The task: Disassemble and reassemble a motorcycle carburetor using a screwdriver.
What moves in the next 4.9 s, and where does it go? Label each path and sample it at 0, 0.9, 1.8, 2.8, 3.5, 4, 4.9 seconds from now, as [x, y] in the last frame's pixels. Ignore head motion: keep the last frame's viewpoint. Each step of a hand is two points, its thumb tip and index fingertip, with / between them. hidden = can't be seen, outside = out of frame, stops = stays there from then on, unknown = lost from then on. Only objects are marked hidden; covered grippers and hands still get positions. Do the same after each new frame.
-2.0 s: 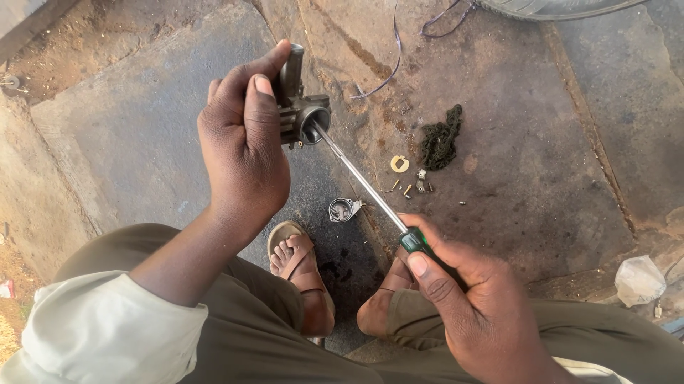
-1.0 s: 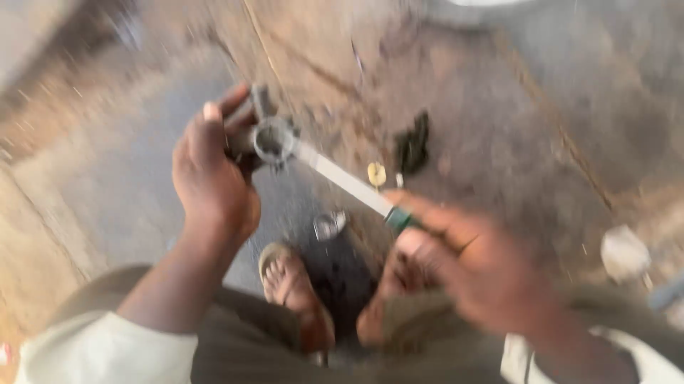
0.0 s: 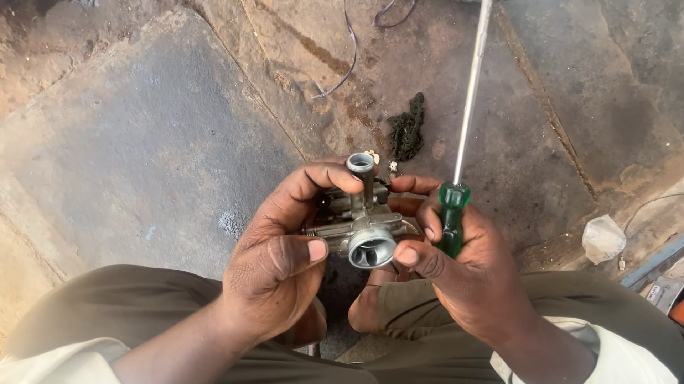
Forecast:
metal carburetor body: [361, 219] [358, 223] [361, 215] [327, 188] [380, 241] [353, 241] [362, 230]
green-handled screwdriver: [463, 144] [452, 149] [434, 156] [454, 155] [414, 173] stops
left hand: [315, 244]/[350, 185] [303, 241]/[346, 186] [358, 236]/[361, 168] [319, 176]/[339, 172] [395, 279]/[409, 230] [385, 280]/[375, 232] [388, 264]/[377, 236]
right hand: [410, 245]/[430, 236] [403, 248]/[424, 244] [412, 219]/[390, 211] [450, 176]/[460, 179] [424, 160]/[414, 149] [406, 265]/[397, 223] [401, 249]/[398, 218]

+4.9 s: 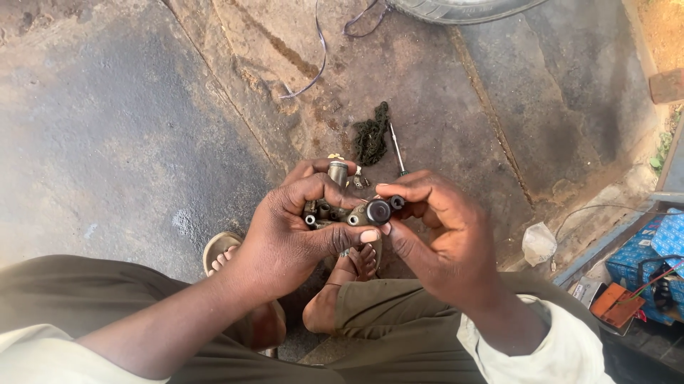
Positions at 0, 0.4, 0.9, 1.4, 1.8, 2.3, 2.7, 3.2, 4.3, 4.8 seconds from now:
metal carburetor body: [346, 208] [345, 213] [371, 256] [372, 260] [372, 261] [323, 193] [325, 191] [326, 204] [336, 210] [338, 209]
small silver screw: [394, 194] [394, 194] [394, 194] [394, 194] [394, 194] [394, 194] hidden hidden [373, 235] [366, 230]
left hand: [369, 239]/[359, 214] [371, 246]/[360, 218] [387, 303]/[382, 266] [390, 305]/[382, 267] [387, 304]/[381, 273] [343, 186]/[331, 183] [364, 227]/[343, 191] [364, 246]/[350, 207] stops
right hand: [382, 226]/[380, 197] [385, 230]/[388, 200] [439, 255]/[359, 194] [490, 279]/[355, 205] [434, 145]/[378, 144] [406, 203]/[404, 196] [382, 197]/[383, 196] [388, 165]/[393, 165] [383, 238]/[389, 220] [377, 236]/[384, 224]

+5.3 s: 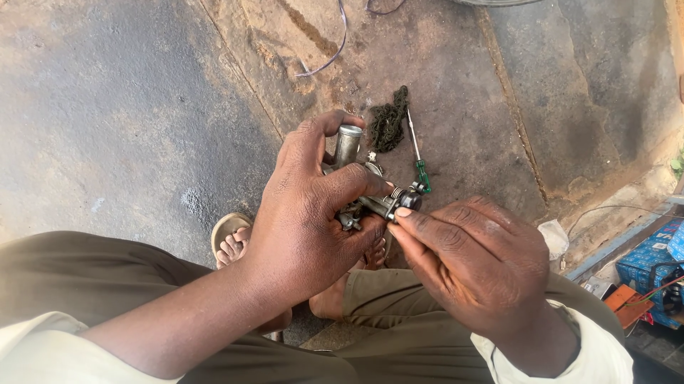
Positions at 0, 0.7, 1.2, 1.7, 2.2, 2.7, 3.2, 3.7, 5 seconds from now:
metal carburetor body: [363, 195] [364, 200] [363, 201] [366, 203] [365, 206] [360, 197] [371, 219] [379, 226] [362, 210]
left hand: [382, 227]/[380, 194] [383, 232]/[381, 200] [387, 234]/[380, 199] [384, 237]/[384, 205] [381, 240]/[382, 206] [388, 224]/[373, 191] [399, 266]/[384, 186] [393, 282]/[392, 194] [365, 166]/[347, 175]
right hand: [395, 231]/[409, 213] [396, 233]/[400, 216] [385, 240]/[404, 215] [393, 237]/[405, 225] [394, 240]/[399, 225] [419, 209]/[408, 152] [446, 196]/[418, 176] [449, 205]/[421, 183] [407, 235]/[422, 197]

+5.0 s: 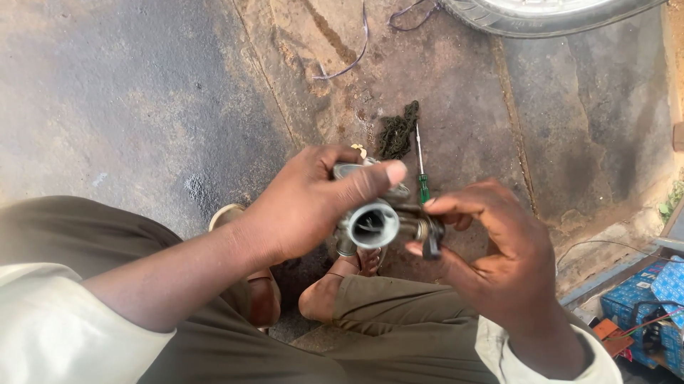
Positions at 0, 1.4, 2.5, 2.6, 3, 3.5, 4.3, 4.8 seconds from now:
metal carburetor body: [376, 213] [350, 182] [360, 266] [364, 268] [423, 178] [417, 195] [367, 209] [375, 210]
left hand: [387, 170]/[361, 180] [351, 138]/[357, 164] [406, 234]/[376, 194] [407, 232]/[376, 188] [398, 203]/[396, 133] [378, 170]/[407, 115] [341, 134]/[390, 151] [357, 176]/[397, 156]
right hand: [416, 242]/[437, 206] [375, 248]/[402, 212] [435, 313]/[385, 172] [404, 304]/[365, 179] [445, 200]/[426, 173] [450, 219]/[445, 178] [385, 231]/[388, 160] [401, 220]/[391, 192]

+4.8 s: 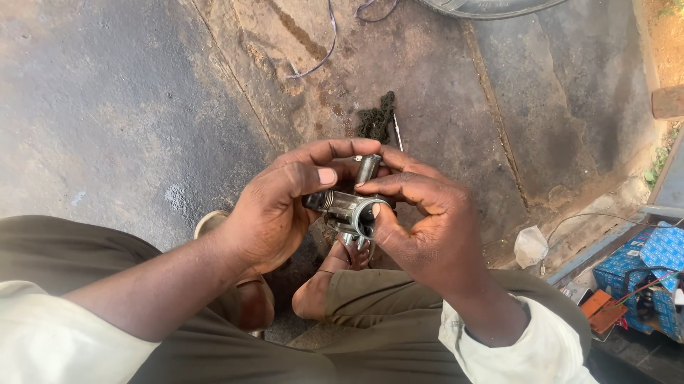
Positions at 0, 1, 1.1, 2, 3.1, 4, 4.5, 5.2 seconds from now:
metal carburetor body: [353, 205] [355, 207] [355, 207] [354, 207] [344, 188] [336, 191] stops
left hand: [329, 172]/[371, 148] [329, 174]/[368, 149] [324, 168]/[367, 143] [326, 162]/[366, 146] [298, 152]/[344, 122] [290, 155]/[331, 125] [293, 161]/[335, 129] [289, 160]/[323, 133]
right hand: [380, 213]/[369, 185] [382, 213]/[370, 186] [407, 202]/[381, 161] [375, 210]/[379, 166] [351, 257]/[374, 210] [336, 244]/[370, 202] [331, 250]/[362, 196] [350, 230]/[354, 211]

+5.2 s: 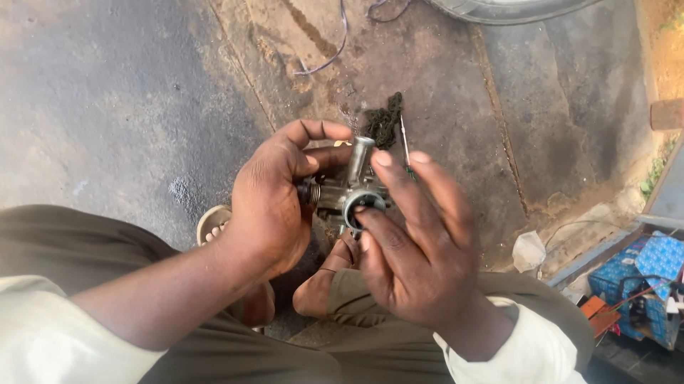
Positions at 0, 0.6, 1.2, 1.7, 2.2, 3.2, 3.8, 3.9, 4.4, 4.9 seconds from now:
metal carburetor body: [351, 196] [343, 190] [348, 192] [347, 192] [346, 193] [372, 193] [366, 200] [365, 202] [366, 204] [365, 216]
left hand: [304, 159]/[339, 132] [298, 160]/[332, 132] [309, 171]/[339, 137] [304, 169]/[335, 136] [303, 167]/[334, 137] [345, 150]/[372, 127] [333, 147]/[362, 119] [337, 152]/[366, 126] [345, 157]/[370, 145] [345, 147]/[387, 186]
right hand: [365, 230]/[368, 211] [332, 247]/[369, 194] [347, 229]/[376, 199] [347, 231]/[374, 201] [346, 233]/[374, 208] [371, 234]/[393, 175] [401, 233]/[390, 189] [390, 224]/[385, 189] [387, 214]/[383, 190] [408, 220]/[396, 201]

